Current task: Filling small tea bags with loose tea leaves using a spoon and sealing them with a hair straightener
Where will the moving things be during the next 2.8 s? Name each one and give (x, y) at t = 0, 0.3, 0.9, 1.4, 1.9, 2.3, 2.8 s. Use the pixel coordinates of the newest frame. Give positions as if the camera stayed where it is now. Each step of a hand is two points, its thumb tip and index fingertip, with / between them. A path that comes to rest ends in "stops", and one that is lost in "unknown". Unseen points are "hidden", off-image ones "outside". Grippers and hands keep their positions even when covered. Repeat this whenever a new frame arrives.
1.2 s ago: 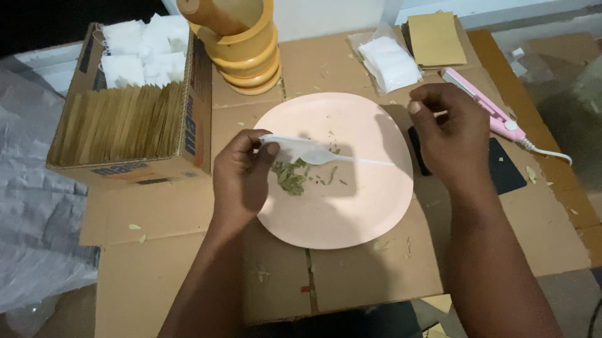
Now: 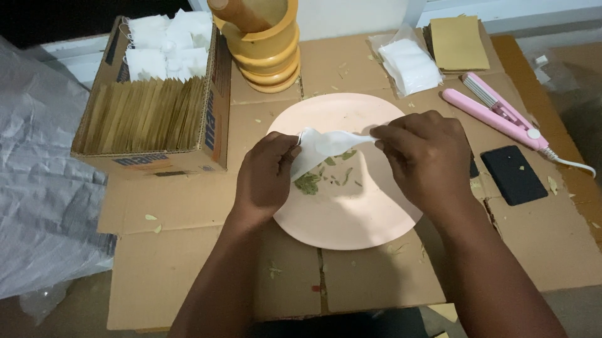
white plastic spoon: (358, 140) (366, 131) (363, 137) (357, 149) (358, 145) (355, 153) (355, 152)
left hand: (292, 144)/(299, 144) (294, 145)/(300, 141) (295, 157)/(286, 115) (302, 153)/(302, 134) (303, 150)/(298, 133) stops
right hand: (384, 135)/(377, 130) (393, 129)/(385, 124) (391, 138)/(382, 133) (376, 148)/(367, 142) (376, 146)/(367, 136) (370, 152)/(362, 140) (370, 155)/(362, 142)

